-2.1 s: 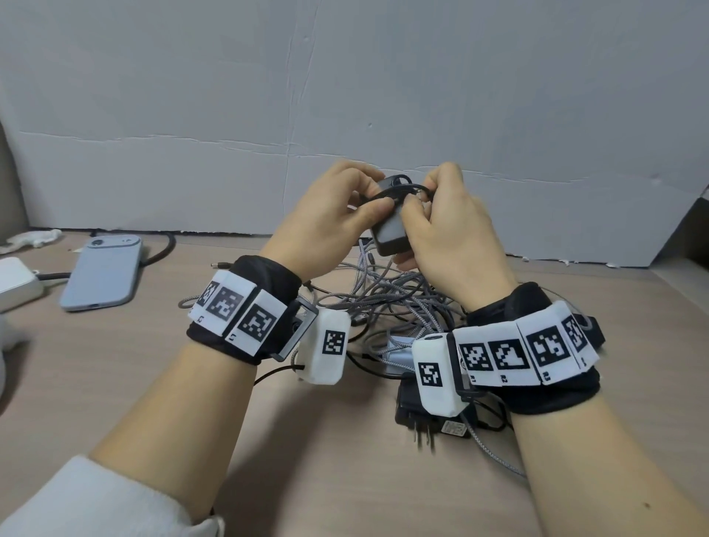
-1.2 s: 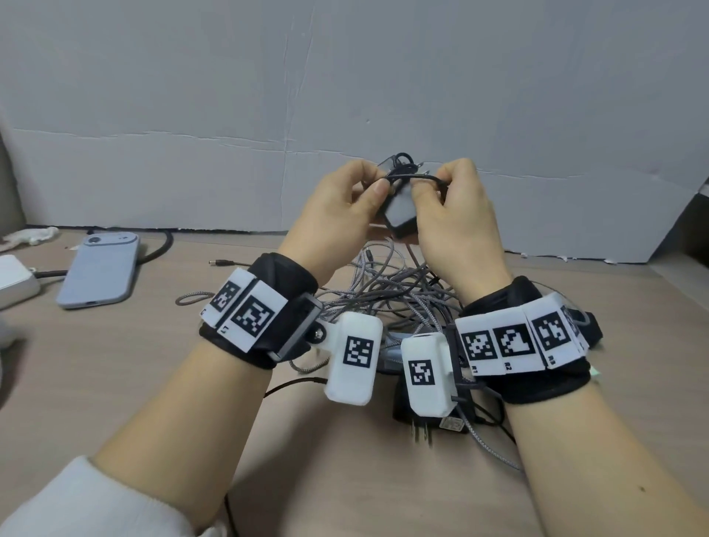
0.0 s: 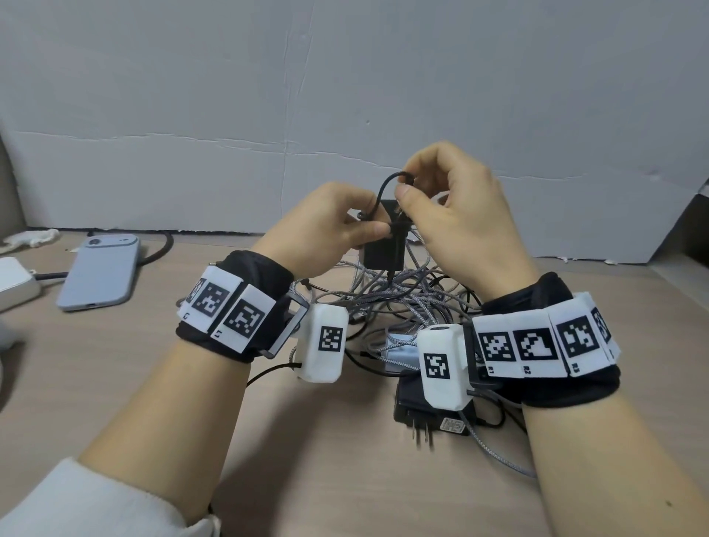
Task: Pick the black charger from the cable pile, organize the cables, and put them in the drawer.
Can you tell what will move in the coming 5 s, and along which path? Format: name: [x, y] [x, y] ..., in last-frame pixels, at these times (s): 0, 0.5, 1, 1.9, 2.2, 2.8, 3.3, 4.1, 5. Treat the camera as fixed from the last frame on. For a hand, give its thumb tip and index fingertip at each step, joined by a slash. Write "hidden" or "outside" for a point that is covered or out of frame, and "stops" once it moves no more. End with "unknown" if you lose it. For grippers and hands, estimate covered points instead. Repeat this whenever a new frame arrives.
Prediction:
black charger with wound cord: [383, 236] [385, 238] [379, 236] [372, 202] [377, 210] [386, 211] [390, 203] [386, 246] [463, 212]
left hand: [384, 228]/[379, 232] [381, 231]/[378, 238] [383, 222]/[376, 228] [387, 210]/[369, 206] [380, 203]/[369, 211] [386, 206]/[378, 183] [381, 198]/[367, 193] [367, 223]/[386, 205] [461, 171]/[463, 218]
right hand: [401, 179]/[401, 179] [402, 188]/[407, 189] [386, 203]/[394, 219] [369, 223]/[398, 214] [396, 217]/[395, 207] [405, 200]/[410, 203] [431, 168]/[438, 170] [419, 185]/[423, 187] [480, 159]/[492, 177]

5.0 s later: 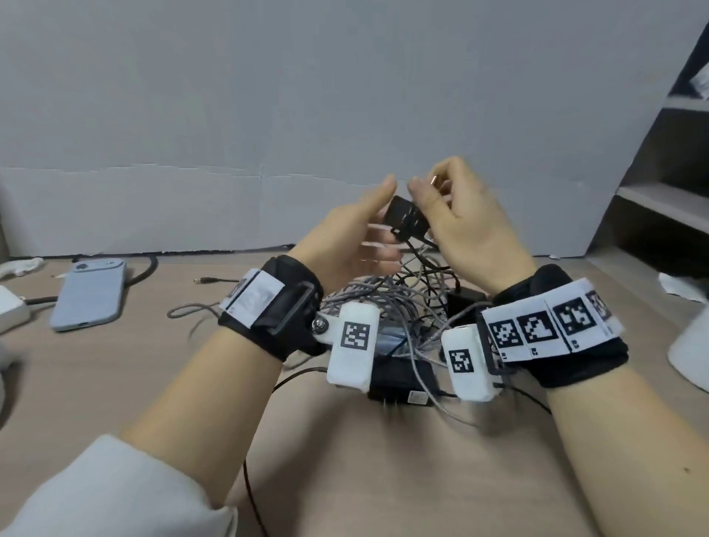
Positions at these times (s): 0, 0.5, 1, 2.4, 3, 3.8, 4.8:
black charger with wound cord: [405, 218] [704, 270] outside outside hidden hidden hidden
tangle of grey cables: [382, 304] [382, 304] [382, 304] hidden hidden hidden [427, 315]
left hand: [400, 187]/[408, 223] [676, 252]/[692, 273] outside outside outside outside [433, 285]/[432, 297]
right hand: [412, 177]/[425, 190] [680, 269]/[701, 228] outside outside outside outside [484, 304]/[478, 310]

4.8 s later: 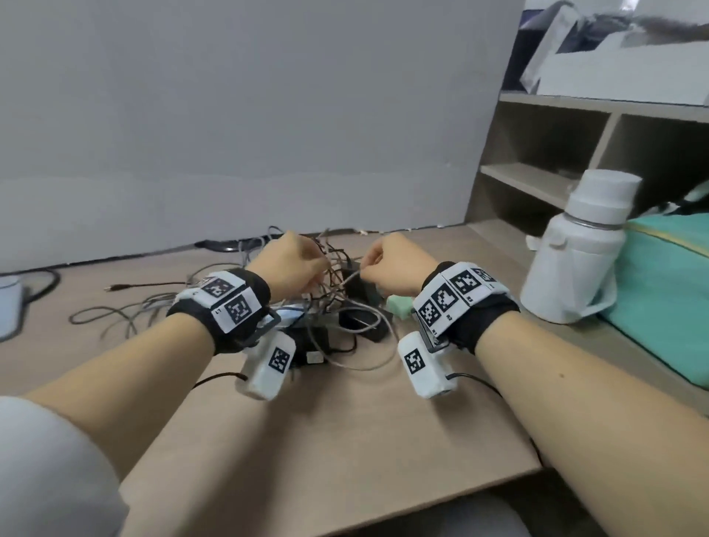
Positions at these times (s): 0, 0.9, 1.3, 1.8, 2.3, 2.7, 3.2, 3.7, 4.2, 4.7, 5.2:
black charger with long loose cord: [357, 283] [335, 205] [342, 183] [368, 195] [349, 165] [343, 151] [359, 174] [360, 154] [341, 129] [307, 145] [293, 156]
tangle of grey cables: [316, 286] [250, 244] [254, 260] [253, 176] [256, 241] [243, 250] [235, 253] [235, 258] [252, 257] [204, 263] [204, 263]
left hand: [323, 261]/[325, 271] [252, 256]/[257, 228] [259, 271]/[233, 271] [235, 141]/[241, 149] [235, 199]/[231, 206] [293, 182]/[290, 205] [224, 157]/[226, 165] [287, 241]/[290, 251] [286, 212]/[268, 219] [235, 86]/[245, 125] [246, 158]/[246, 160]
right hand: [368, 272]/[364, 278] [332, 204]/[342, 214] [342, 180]/[342, 189] [349, 153]/[363, 195] [337, 146]/[335, 159] [335, 128]/[331, 143] [355, 155]/[349, 170] [356, 136]/[352, 145] [341, 110]/[330, 121] [287, 142]/[295, 139] [266, 140]/[274, 144]

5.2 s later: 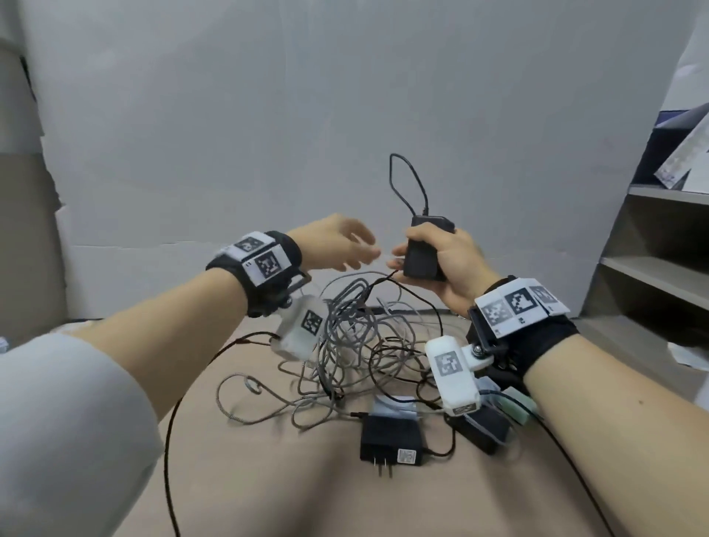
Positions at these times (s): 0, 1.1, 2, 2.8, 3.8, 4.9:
black charger with long loose cord: [427, 248] [448, 261] [447, 272] [437, 252] [466, 254] [482, 208]
small black plug adapter: hidden hidden hidden [510, 378] [424, 341] [469, 344]
left hand: [380, 246]/[375, 246] [351, 243]/[355, 253] [370, 166]/[360, 184] [433, 257]/[398, 287] [371, 280]/[370, 293] [457, 291]/[420, 260]
right hand: [404, 233]/[409, 236] [427, 246]/[431, 249] [422, 261]/[426, 262] [416, 249]/[421, 246] [448, 246]/[448, 249] [456, 188]/[454, 195]

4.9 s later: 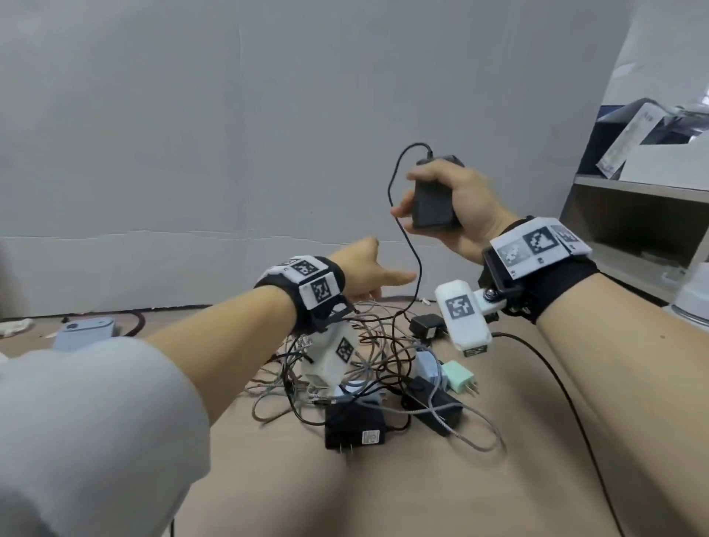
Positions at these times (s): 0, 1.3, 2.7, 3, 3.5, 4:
black charger with long loose cord: [436, 194] [366, 255] [372, 249] [364, 263] [386, 270] [405, 253]
left hand: [415, 276]/[381, 247] [326, 190]/[327, 195] [335, 194]/[340, 220] [332, 210]/[337, 229] [359, 284]/[360, 296] [367, 311]/[355, 308]
right hand: [412, 174]/[410, 180] [342, 240]/[342, 245] [343, 237]/[345, 232] [337, 252]/[334, 251] [359, 263]/[355, 271] [379, 242]/[381, 245]

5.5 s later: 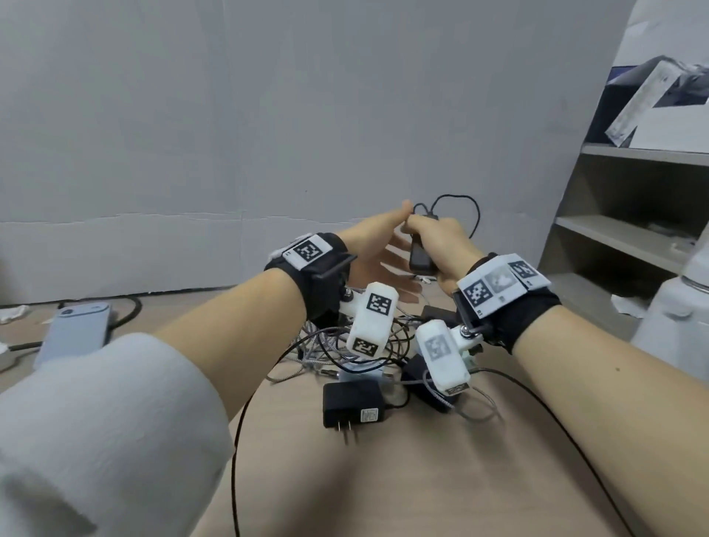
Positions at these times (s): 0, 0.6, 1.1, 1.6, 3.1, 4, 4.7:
black charger with long loose cord: [423, 246] [346, 239] [353, 233] [315, 233] [307, 258] [332, 264] [302, 253]
left hand: [418, 211]/[419, 258] [362, 217]/[352, 233] [383, 219]/[361, 226] [308, 228]/[300, 219] [313, 261]/[309, 238] [314, 256]/[328, 247] [311, 255]/[304, 234]
right hand: [399, 222]/[403, 233] [449, 234]/[446, 235] [429, 223]/[437, 210] [360, 238]/[365, 250] [349, 250]/[339, 247] [349, 250]/[343, 257] [319, 267]/[309, 272]

